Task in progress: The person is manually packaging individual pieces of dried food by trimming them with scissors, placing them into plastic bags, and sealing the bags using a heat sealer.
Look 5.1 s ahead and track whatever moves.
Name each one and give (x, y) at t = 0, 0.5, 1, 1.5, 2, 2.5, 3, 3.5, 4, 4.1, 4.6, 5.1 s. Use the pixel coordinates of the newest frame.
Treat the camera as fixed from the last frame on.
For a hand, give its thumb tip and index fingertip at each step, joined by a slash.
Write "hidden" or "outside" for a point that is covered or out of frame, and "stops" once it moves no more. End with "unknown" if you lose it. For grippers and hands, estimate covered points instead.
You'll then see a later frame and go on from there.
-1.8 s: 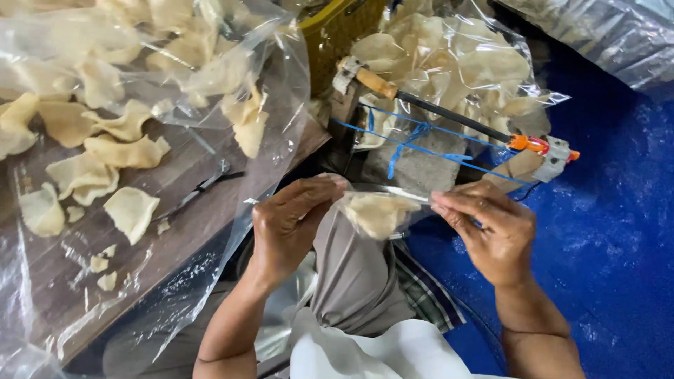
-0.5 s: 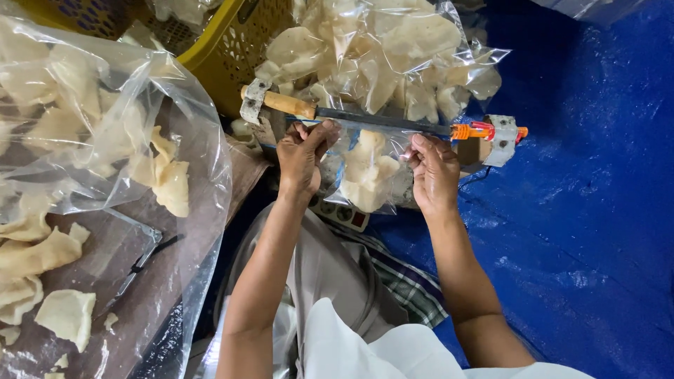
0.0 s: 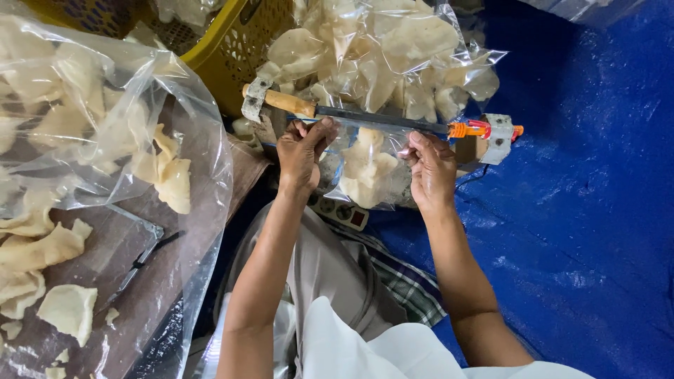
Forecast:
small clear bag with crackers: (369, 168) (379, 203) (370, 240) (307, 233) (99, 21) hidden hidden hidden hidden hidden hidden hidden
small clear plastic bag: hidden hidden hidden hidden hidden hidden hidden (240, 289) (224, 309) (219, 310) (211, 310) (186, 307)
left hand: (327, 119)/(306, 134) (379, 202)/(366, 182) (310, 211)/(312, 208) (265, 215)/(259, 200) (194, 266)/(184, 237) (129, 306)/(132, 286) (147, 297)/(151, 282) (224, 273)/(230, 268) (208, 295)/(203, 290) (205, 296)/(199, 300) (199, 311)/(206, 302) (182, 319)/(189, 330)
right hand: (414, 135)/(416, 135) (400, 195)/(402, 192) (402, 180)/(401, 190) (337, 240)/(325, 227) (158, 44)/(152, 44) (258, 272)/(257, 255) (254, 255)/(252, 255) (233, 270)/(236, 267) (226, 285)/(220, 282) (229, 291)/(223, 290) (196, 283)/(199, 281) (156, 286)/(165, 282)

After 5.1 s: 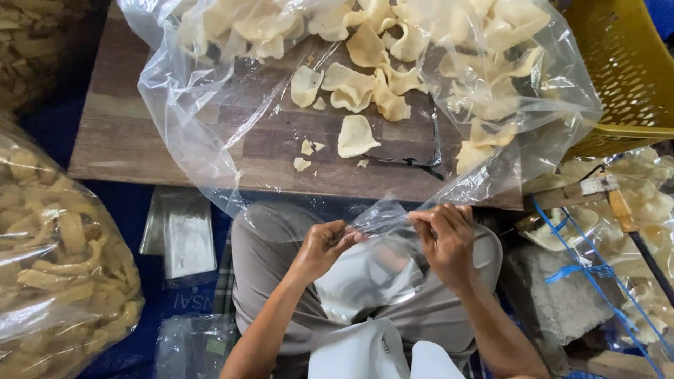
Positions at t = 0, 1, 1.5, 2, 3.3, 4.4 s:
small clear plastic bag: (385, 240) (317, 195) (305, 190) (323, 185) (351, 201) (342, 208)
metal tongs with black grips: (423, 160) (404, 116) (376, 97) (410, 118) (456, 150) (435, 159)
pale curled cracker: (349, 86) (349, 86) (344, 99) (350, 118) (359, 193) (340, 210)
pale rounded cracker: hidden hidden hidden (337, 104) (337, 104) (390, 174)
left hand: (363, 238)/(354, 247) (298, 201)/(308, 197) (285, 195)/(294, 191) (306, 168)/(313, 175) (328, 201)/(340, 183) (333, 213)/(336, 206)
right hand: (407, 214)/(409, 218) (402, 130)/(408, 108) (388, 109)/(387, 96) (431, 121)/(429, 112) (471, 159)/(484, 136) (462, 162)/(446, 151)

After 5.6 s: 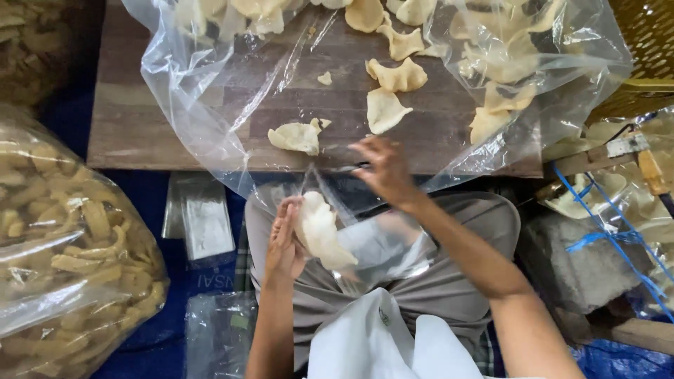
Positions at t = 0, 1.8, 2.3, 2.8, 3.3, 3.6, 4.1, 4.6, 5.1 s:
small clear plastic bag: (329, 226) (349, 232) (335, 212) (343, 224) (343, 250) (355, 251) (364, 240) (339, 207) (350, 192)
metal tongs with black grips: (345, 168) hidden (448, 38) (443, 162) (437, 220) (418, 228) (414, 219) (434, 151) (414, 152)
pale curled cracker: (335, 251) (358, 256) (342, 237) hidden hidden hidden hidden hidden hidden
pale rounded cracker: (316, 219) (333, 215) (320, 198) (334, 220) (335, 249) (349, 249) (352, 239) (328, 217) (343, 199)
yellowish pointed cracker: hidden hidden (384, 45) (385, 171) (384, 229) (381, 249) (391, 239) (351, 190) (361, 168)
left hand: (290, 210)/(300, 200) (337, 242)/(344, 207) (336, 230)/(334, 194) (339, 257)/(341, 199) (316, 272)/(361, 230) (329, 265)/(359, 241) (349, 259)/(372, 218) (340, 235)/(323, 184) (353, 214)/(334, 163)
right hand: (356, 172)/(351, 149) outside (468, 46)/(470, 30) (490, 151)/(455, 161) (482, 215)/(447, 223) (453, 202)/(416, 218) (455, 192)/(434, 203) (414, 167)/(423, 158) (388, 161)/(387, 149)

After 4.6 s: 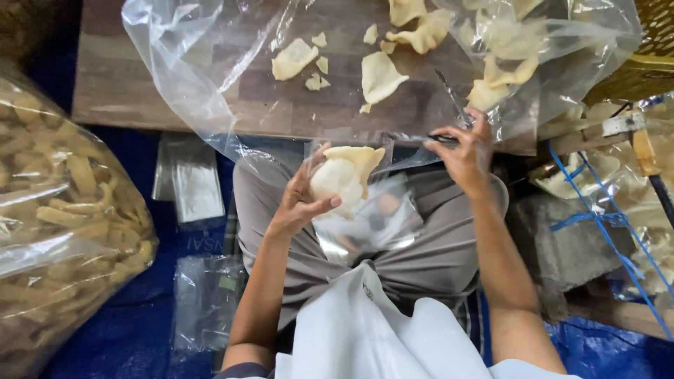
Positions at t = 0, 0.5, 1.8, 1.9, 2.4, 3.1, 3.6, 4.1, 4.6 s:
small clear plastic bag: (345, 177) (358, 161) (478, 213) (492, 215) (599, 253) (595, 263) (599, 268) (609, 271) (601, 313)
pale rounded cracker: (335, 184) (351, 167) (469, 217) (482, 219) (589, 249) (586, 258) (590, 259) (599, 268) (588, 311)
yellowish pointed cracker: (359, 159) (372, 136) hidden hidden hidden (627, 266) (632, 268) (638, 280) (621, 312)
left hand: (344, 205)/(330, 151) (360, 185)/(344, 129) (450, 165)/(456, 158) (468, 172)/(476, 167) (576, 219)/(582, 214) (614, 217)/(586, 203) (622, 216)/(592, 203) (635, 232)/(624, 211) (610, 296)/(614, 293)
right hand: (426, 141)/(436, 132) (403, 130)/(402, 117) (541, 222)/(531, 216) (544, 233)/(547, 221) (639, 291)/(642, 290) (651, 294)/(649, 300) (657, 298)/(655, 300) (653, 307)/(651, 308) (651, 324)/(649, 327)

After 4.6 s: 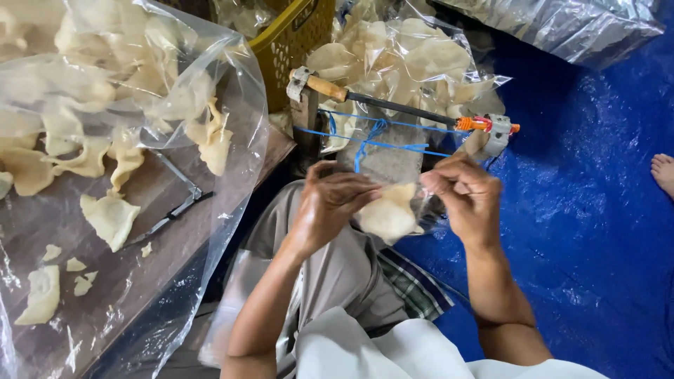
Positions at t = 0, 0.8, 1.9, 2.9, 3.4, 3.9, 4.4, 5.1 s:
small clear plastic bag: (392, 208) (281, 95) hidden hidden hidden hidden hidden hidden
small clear plastic bag: hidden hidden (249, 263) (241, 271) (229, 281) (210, 261) (182, 242) (122, 256)
metal tongs with black grips: (187, 202) (187, 202) (187, 202) (187, 202) (187, 202) (187, 202) (187, 202) (184, 166)
pale rounded cracker: (385, 217) (277, 96) hidden hidden hidden hidden hidden hidden
left hand: (377, 198)/(379, 193) (237, 199)/(230, 176) (234, 254)/(214, 240) (237, 257)/(242, 261) (218, 269)/(219, 283) (215, 286)/(213, 295) (175, 267)/(177, 260) (127, 290)/(123, 279)
right hand: (423, 177)/(426, 179) (303, 83)/(301, 92) (250, 239)/(262, 241) (234, 247)/(243, 243) (208, 263)/(224, 254) (196, 231)/(205, 224) (169, 206)/(180, 200) (177, 191)/(169, 147)

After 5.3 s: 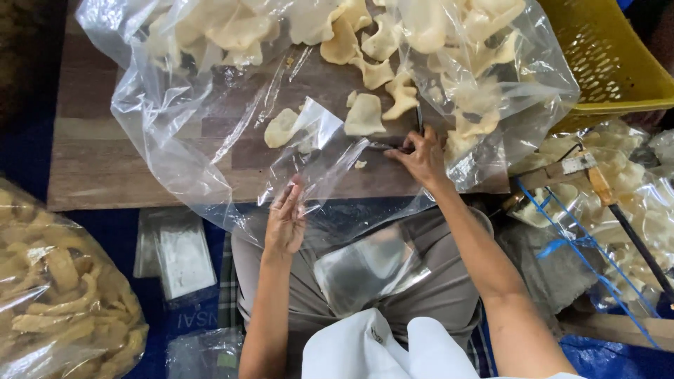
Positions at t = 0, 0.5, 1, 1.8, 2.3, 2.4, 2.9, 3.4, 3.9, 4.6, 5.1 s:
small clear plastic bag: (316, 158) (301, 166) (301, 162) (334, 164) (340, 197) (345, 216) (354, 226) (374, 252) (341, 214) (411, 230) (506, 256)
metal tongs with black grips: (405, 142) (420, 86) (341, 15) (446, 118) (445, 177) (442, 189) (431, 203) (408, 213) (367, 159) stops
large curved cracker: (311, 21) (311, 21) (311, 21) (397, 115) (395, 186) (388, 200) (368, 222) (367, 261) (343, 223) (412, 236) (506, 261)
left hand: (293, 189)/(295, 182) (289, 191)/(297, 186) (282, 192)/(292, 182) (298, 180)/(309, 171) (304, 199)/(345, 188) (274, 190)/(347, 208) (331, 223)/(348, 210) (369, 231)/(385, 212) (322, 196)/(311, 181) (381, 192)/(388, 198) (487, 215)/(490, 207)
right hand: (387, 156)/(409, 147) (413, 106)/(432, 63) (352, 7)/outside (494, 100)/(467, 107) (484, 155)/(464, 160) (484, 164)/(459, 172) (487, 173)/(465, 183) (439, 199)/(434, 190) (366, 161)/(387, 137) (451, 202)/(443, 206) (565, 269)/(565, 260)

